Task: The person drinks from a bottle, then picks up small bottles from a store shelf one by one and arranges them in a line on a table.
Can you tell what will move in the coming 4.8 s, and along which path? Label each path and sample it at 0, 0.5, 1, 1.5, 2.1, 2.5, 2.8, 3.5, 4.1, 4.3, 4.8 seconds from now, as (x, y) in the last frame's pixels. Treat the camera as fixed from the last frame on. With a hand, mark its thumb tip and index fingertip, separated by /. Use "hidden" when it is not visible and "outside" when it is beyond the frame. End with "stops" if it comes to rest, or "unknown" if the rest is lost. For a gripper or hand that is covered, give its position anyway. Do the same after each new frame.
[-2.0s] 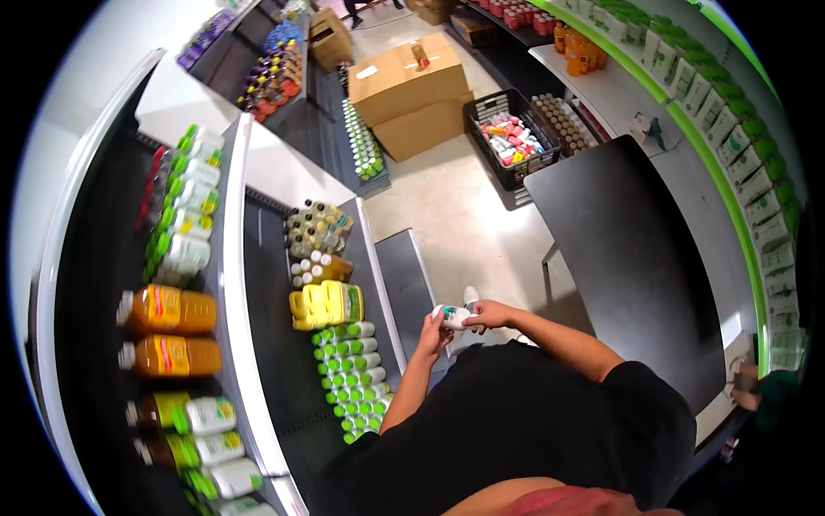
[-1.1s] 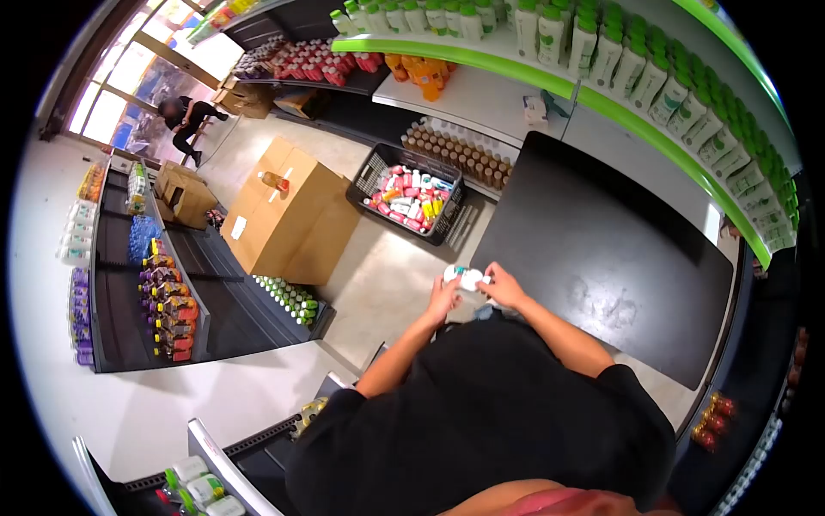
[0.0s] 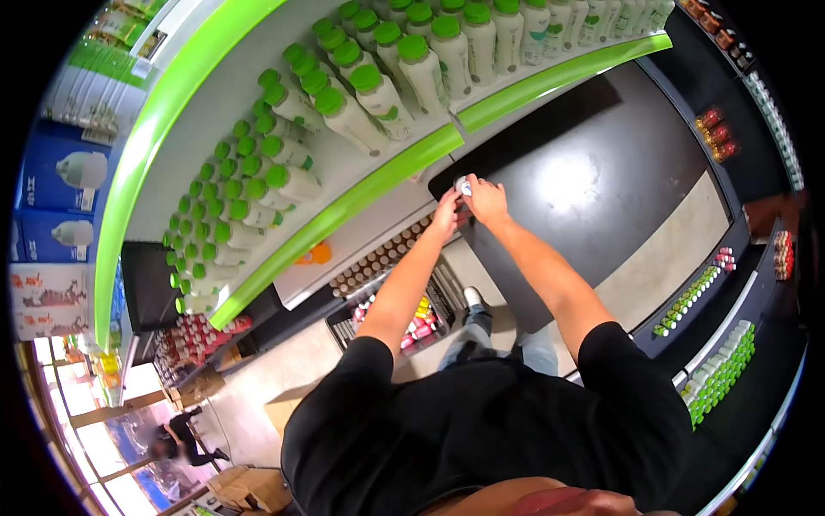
small white bottle with teal label: (464, 187) (458, 171) (455, 176) stops
left hand: (459, 192)/(458, 187) (456, 194)/(456, 177) (444, 261)/(447, 260) (426, 299)/(425, 298) (505, 315)/(498, 317) (532, 334)/(526, 337) (552, 335)/(546, 338) (700, 272)/(696, 271) (715, 241)/(710, 242) (718, 237)/(714, 238) (730, 198)/(727, 200)
right hand: (468, 194)/(473, 182) (458, 176)/(461, 162) (450, 173)/(463, 165) (562, 310)/(563, 310) (587, 366)/(584, 366) (601, 401)/(596, 401) (603, 402)/(598, 403) (686, 364)/(683, 363) (722, 322)/(719, 322) (737, 305)/(735, 305) (754, 260)/(752, 261)

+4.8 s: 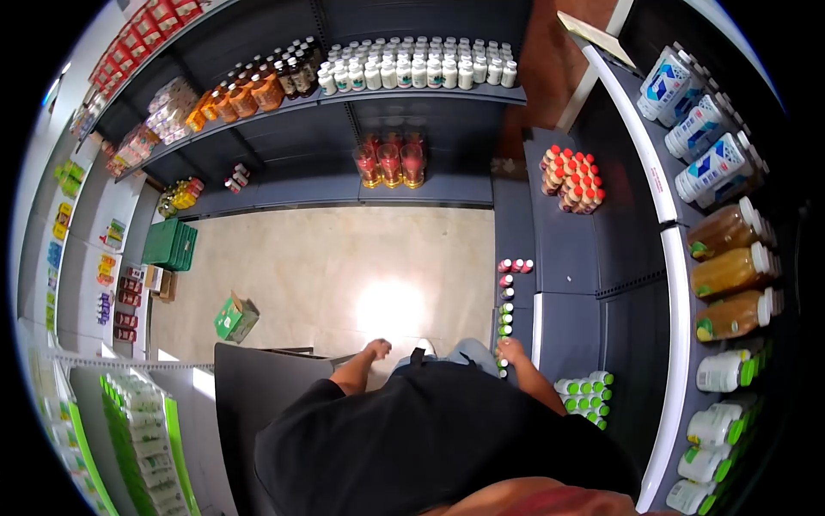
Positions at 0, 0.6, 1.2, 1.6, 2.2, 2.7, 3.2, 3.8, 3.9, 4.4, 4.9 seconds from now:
small white bottle with teal label: (465, 75) (465, 75) (465, 75) (466, 68) (477, 141) (459, 234) (444, 298) (455, 421) (452, 426) (429, 483) outside
left hand: (391, 345)/(393, 348) (431, 243)/(427, 245) (461, 92)/(465, 83) (466, 84)/(468, 75) (468, 120)/(475, 126) (476, 217)/(472, 222) (454, 307)/(453, 307) (467, 440)/(463, 437) (463, 446)/(459, 442) (434, 498)/(430, 500) outside
right hand: (497, 344)/(496, 346) (506, 264)/(503, 268) (481, 116)/(482, 113) (463, 63)/(468, 52) (479, 122)/(491, 124) (458, 229)/(459, 246) (433, 295)/(429, 307) (450, 430)/(438, 430) (449, 438)/(438, 436) (423, 499)/(417, 498) outside

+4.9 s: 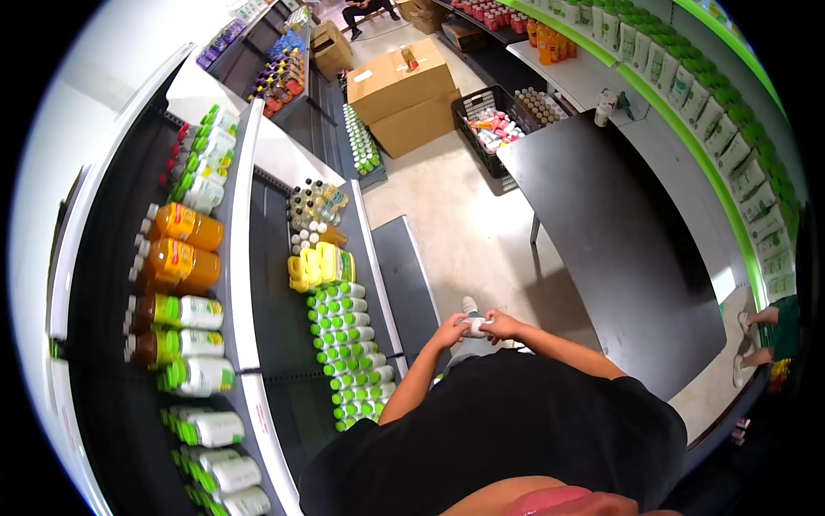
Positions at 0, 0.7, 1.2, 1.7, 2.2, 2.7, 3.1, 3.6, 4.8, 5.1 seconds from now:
small white bottle with teal label: (476, 328) (465, 238) (504, 180) (551, 135) (585, 112) (592, 113) stops
left hand: (469, 323)/(468, 317) (459, 224)/(461, 224) (499, 172)/(502, 168) (547, 129)/(552, 124) (577, 99)/(584, 96) (483, 136)/(477, 140) (462, 138)/(462, 143) (544, 141)/(539, 143) (536, 186)/(533, 185) (539, 214)/(536, 214)
right hand: (479, 328)/(487, 321) (463, 236)/(473, 233) (507, 171)/(514, 174) (548, 130)/(555, 128) (581, 107)/(592, 109) (584, 100)/(599, 109) (553, 174)/(560, 175) (491, 259)/(489, 260) (490, 277)/(490, 276) (478, 291)/(477, 290)

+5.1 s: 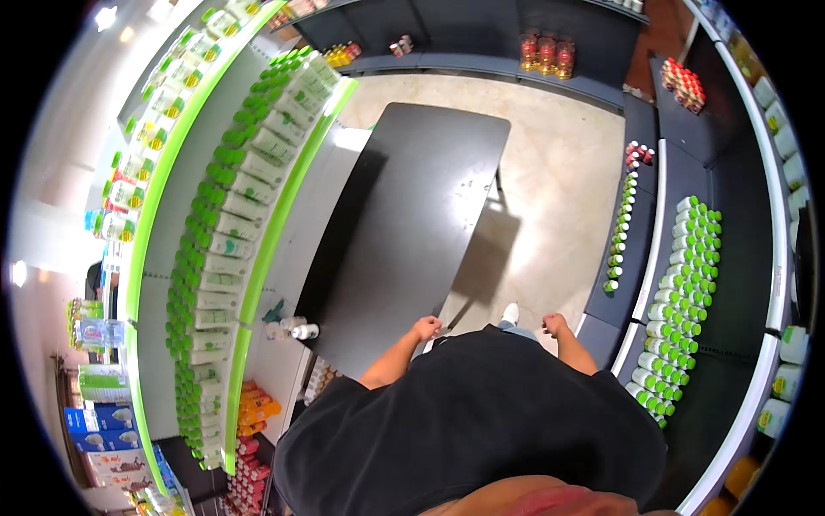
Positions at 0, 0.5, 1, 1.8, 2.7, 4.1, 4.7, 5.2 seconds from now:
small white bottle with teal label: hidden hidden (638, 4) (638, 4) (638, 4) (637, 9) (630, 27) (617, 57)
left hand: (440, 323)/(442, 326) (489, 285)/(485, 285) (510, 173)/(506, 172) (521, 129)/(510, 132) (574, 67)/(574, 72) (637, 5)/(635, 1) (626, 18)/(630, 16) (612, 43)/(621, 51)
right hand: (542, 317)/(541, 319) (581, 325)/(579, 326) (600, 305)/(596, 308) (641, 211)/(638, 215) (629, 68)/(628, 70) outside (630, 15)/(634, 22) (624, 46)/(627, 59)

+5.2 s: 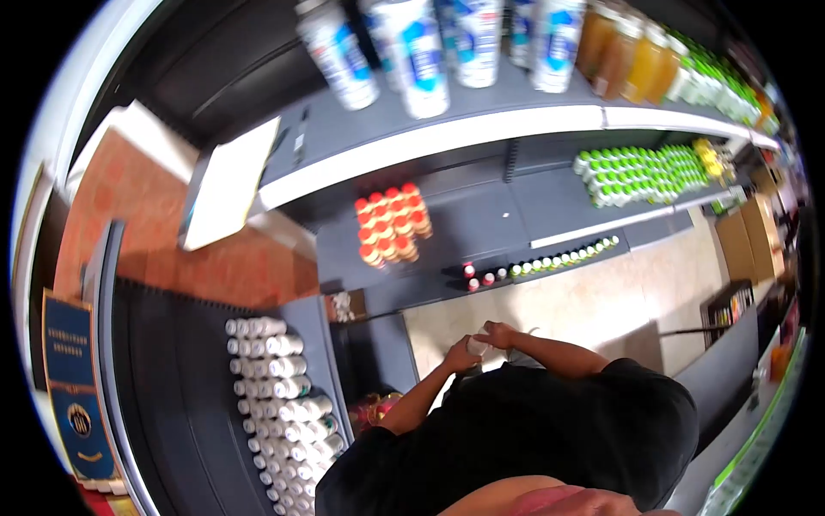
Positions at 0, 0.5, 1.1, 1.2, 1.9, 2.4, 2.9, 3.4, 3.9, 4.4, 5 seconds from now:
small white bottle with teal label: (478, 344) (586, 312) (651, 315) (661, 310) (708, 285) (734, 287) (740, 315) (757, 345) (761, 363) stops
left hand: (480, 359)/(475, 341) (596, 325)/(598, 307) (656, 317)/(662, 310) (665, 310)/(670, 304) (716, 277)/(718, 283) (741, 287)/(741, 287) (747, 311)/(747, 317) (767, 337)/(766, 345) (770, 353)/(769, 359) (767, 353)/(766, 360) (753, 333)/(752, 333)
right hand: (475, 339)/(487, 328) (600, 310)/(602, 311) (675, 312)/(667, 318) (686, 306)/(678, 312) (724, 280)/(722, 288) (747, 286)/(745, 292) (755, 312)/(753, 319) (767, 341)/(766, 347) (771, 358)/(770, 364) (761, 359)/(759, 362) (726, 327)/(723, 326)

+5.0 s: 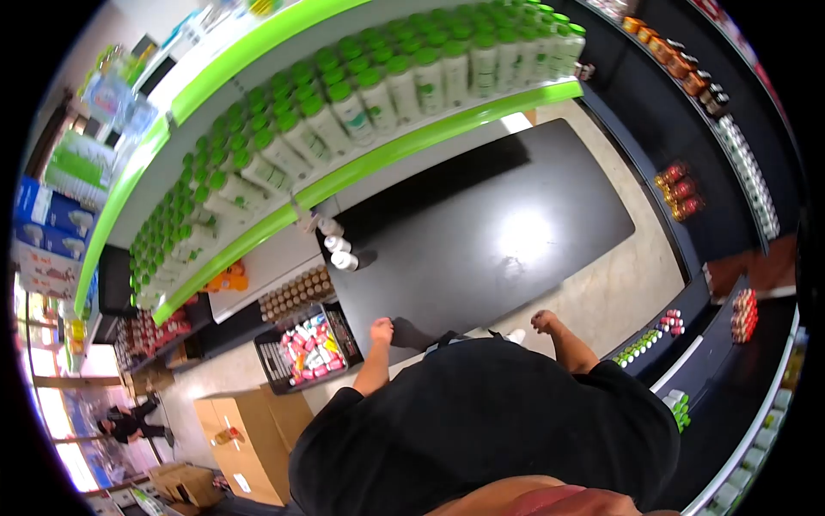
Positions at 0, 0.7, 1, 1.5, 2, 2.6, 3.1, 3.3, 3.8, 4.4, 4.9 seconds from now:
left hand: (388, 319)/(390, 319) (552, 308)/(548, 307) (587, 299)/(581, 297) (637, 253)/(634, 256) (651, 235)/(644, 242) (674, 218)/(669, 220) (704, 202)/(699, 204) (705, 201)/(704, 202) (718, 207)/(720, 209) (723, 219)/(722, 221) (765, 228)/(765, 229)
right hand: (529, 320)/(528, 322) (597, 383)/(598, 383) (583, 376)/(580, 375) (647, 341)/(644, 344) (648, 337)/(645, 338) (708, 269)/(706, 269) (708, 283)/(705, 283) (716, 272)/(714, 272) (778, 234)/(779, 235) (778, 228)/(781, 231) (776, 234)/(779, 238)

